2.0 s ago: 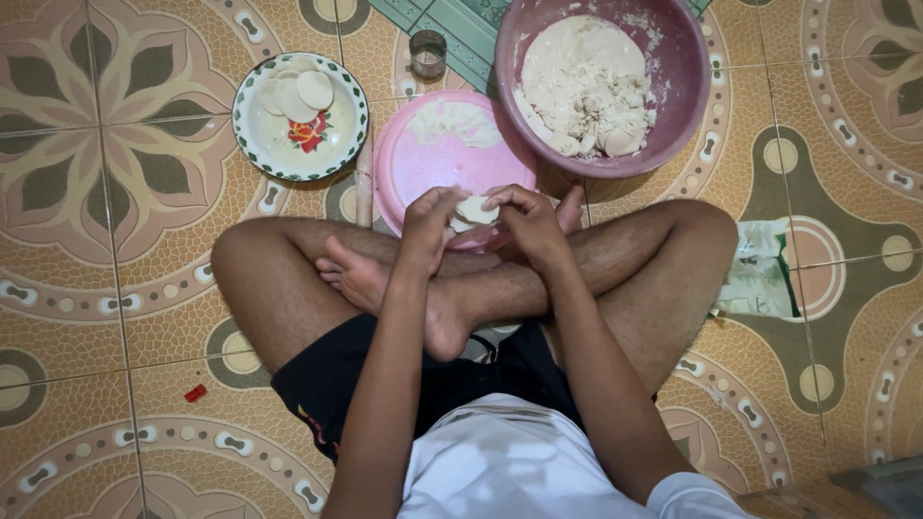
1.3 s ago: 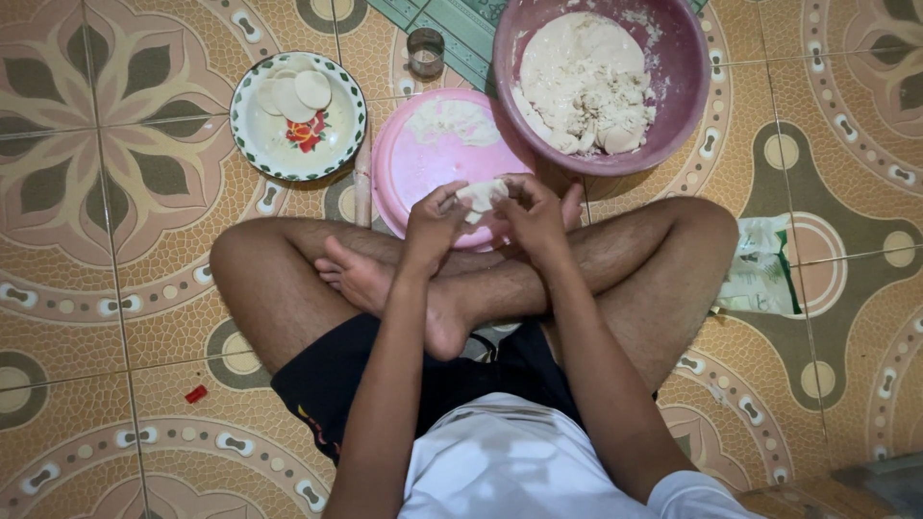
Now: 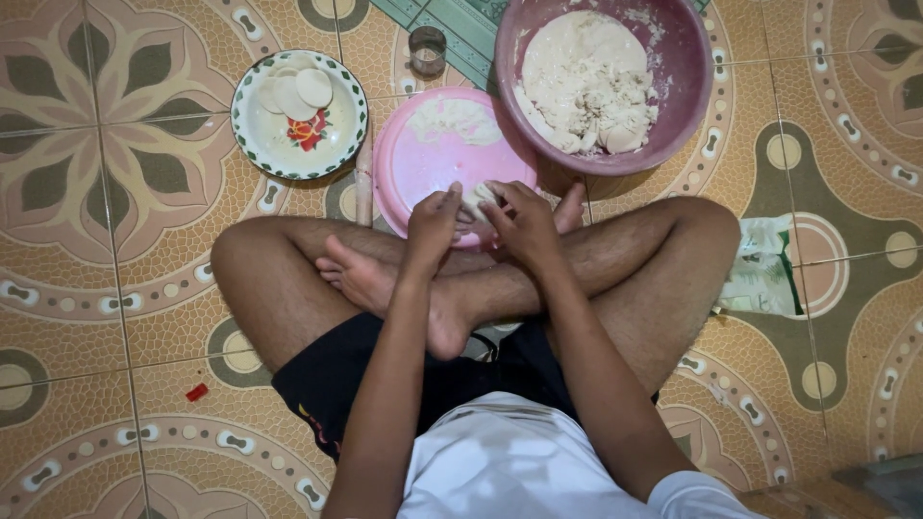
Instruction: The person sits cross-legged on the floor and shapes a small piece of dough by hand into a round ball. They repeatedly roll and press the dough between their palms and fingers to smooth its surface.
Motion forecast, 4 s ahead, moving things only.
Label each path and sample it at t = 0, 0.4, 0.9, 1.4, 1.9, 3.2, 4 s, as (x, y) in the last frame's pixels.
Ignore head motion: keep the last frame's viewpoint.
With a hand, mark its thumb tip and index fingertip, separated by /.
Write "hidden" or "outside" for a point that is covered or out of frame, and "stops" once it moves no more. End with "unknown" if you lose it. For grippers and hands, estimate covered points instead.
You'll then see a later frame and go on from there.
left hand: (461, 184)/(469, 205) (462, 190)/(464, 209) (472, 196)/(468, 192) (459, 187)/(466, 190) (477, 202)/(468, 187) (477, 199)/(469, 182) (476, 191)/(467, 164)
right hand: (481, 203)/(484, 183) (471, 225)/(473, 188) (482, 219)/(492, 169) (480, 211)/(483, 206) (479, 206)/(476, 195) (480, 200)/(480, 191) (486, 196)/(482, 185)

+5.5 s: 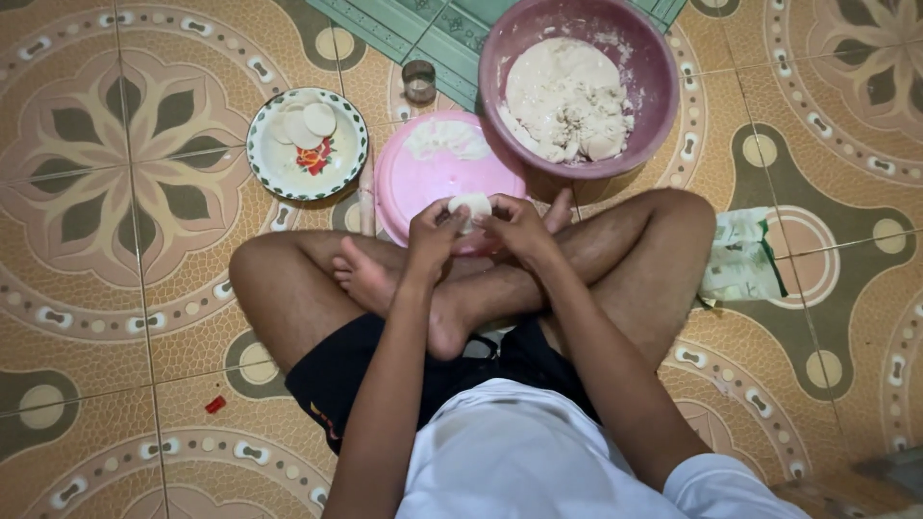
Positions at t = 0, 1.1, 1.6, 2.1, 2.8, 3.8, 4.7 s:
left hand: (467, 207)/(460, 198) (456, 214)/(458, 210) (455, 206)/(454, 198) (472, 219)/(465, 217) (469, 217)/(457, 185) (466, 210)/(464, 204) (471, 214)/(469, 206)

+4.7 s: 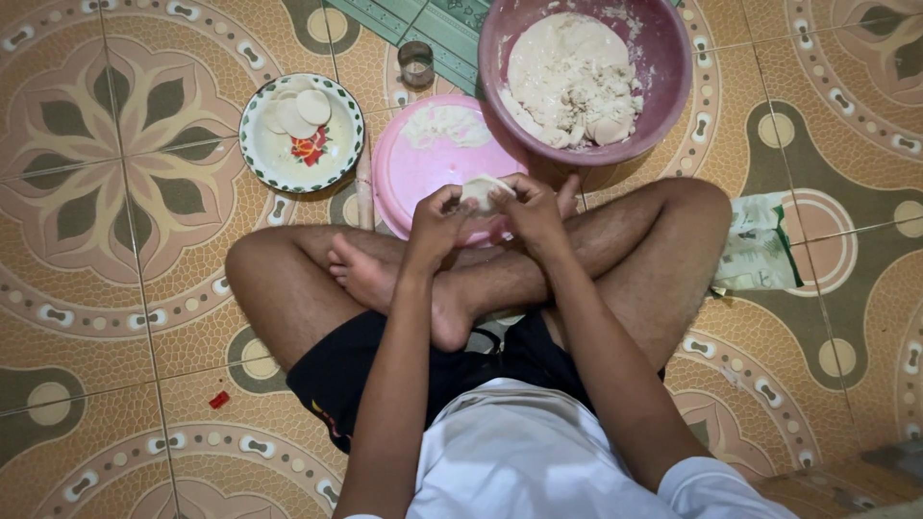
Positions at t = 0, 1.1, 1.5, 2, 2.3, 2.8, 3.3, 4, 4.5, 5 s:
small piece of white dough: (485, 193) (472, 191) (466, 192) (474, 192) (476, 195) (479, 200) stops
left hand: (477, 202)/(475, 195) (464, 197)/(463, 186) (474, 202)/(460, 173) (472, 199)/(468, 179) (476, 205)/(472, 186) (475, 198)/(479, 192) (476, 201)/(477, 196) (463, 199)/(461, 184) stops
right hand: (488, 194)/(487, 191) (480, 199)/(481, 197) (476, 206)/(476, 203) (483, 200)/(483, 195) (482, 201)/(483, 196) (486, 200)/(485, 195) (489, 192)/(487, 189) (485, 203)/(489, 193) (503, 185)/(500, 189) (491, 200)/(501, 169)

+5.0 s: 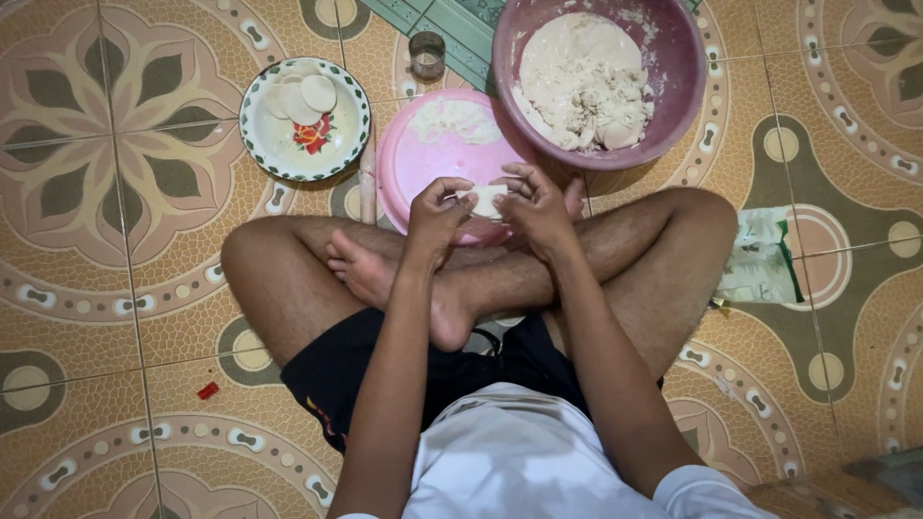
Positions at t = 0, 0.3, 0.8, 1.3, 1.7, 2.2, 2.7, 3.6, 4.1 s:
left hand: (477, 199)/(469, 186) (475, 199)/(459, 174) (478, 197)/(466, 190) (479, 201)/(472, 203) (483, 198)/(495, 189) (476, 194)/(478, 184) (473, 192)/(473, 181) (476, 198)/(475, 186) (479, 206)/(483, 186)
right hand: (497, 198)/(508, 168) (497, 202)/(500, 195) (490, 209)/(500, 184) (492, 206)/(492, 178) (480, 215)/(485, 179) (485, 206)/(497, 165) (488, 209)/(482, 191) (491, 195)/(490, 175) (487, 196)/(488, 179)

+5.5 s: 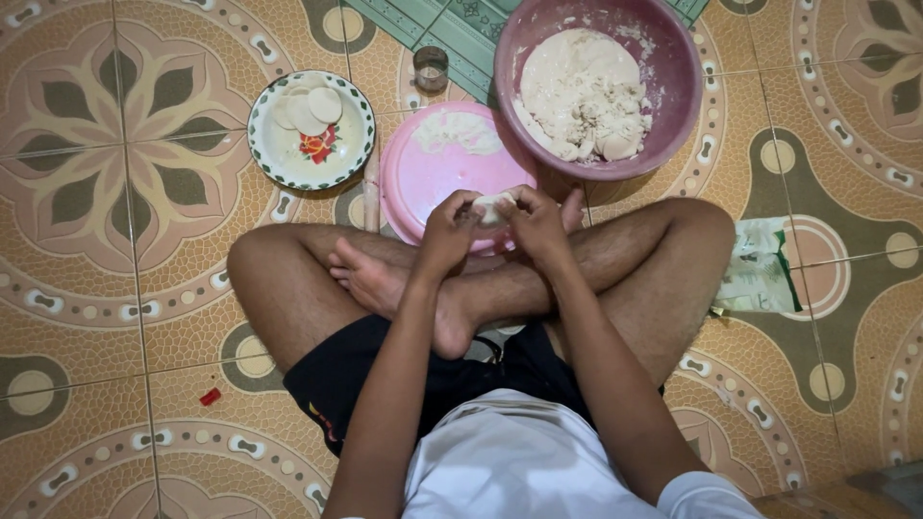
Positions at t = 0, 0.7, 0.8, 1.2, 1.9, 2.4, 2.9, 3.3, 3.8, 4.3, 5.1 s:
left hand: (482, 208)/(484, 198) (487, 213)/(486, 206) (491, 214)/(493, 198) (481, 211)/(483, 203) (472, 200)/(462, 184) (481, 208)/(478, 197) (478, 209)/(477, 189) (487, 217)/(489, 198) (483, 211)/(484, 207) (489, 224)/(489, 215) (482, 212)/(477, 194)

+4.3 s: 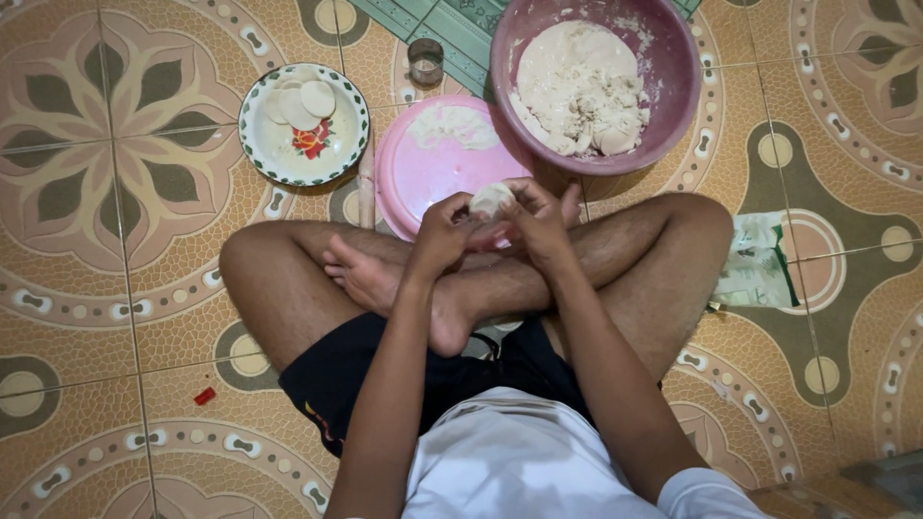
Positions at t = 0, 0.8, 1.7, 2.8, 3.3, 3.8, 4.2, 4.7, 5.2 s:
left hand: (487, 218)/(487, 210) (481, 206)/(475, 188) (479, 205)/(480, 190) (488, 205)/(484, 193) (482, 200)/(484, 195) (482, 210)/(485, 188) (470, 198)/(473, 182) (474, 206)/(471, 173) (460, 197)/(471, 191)

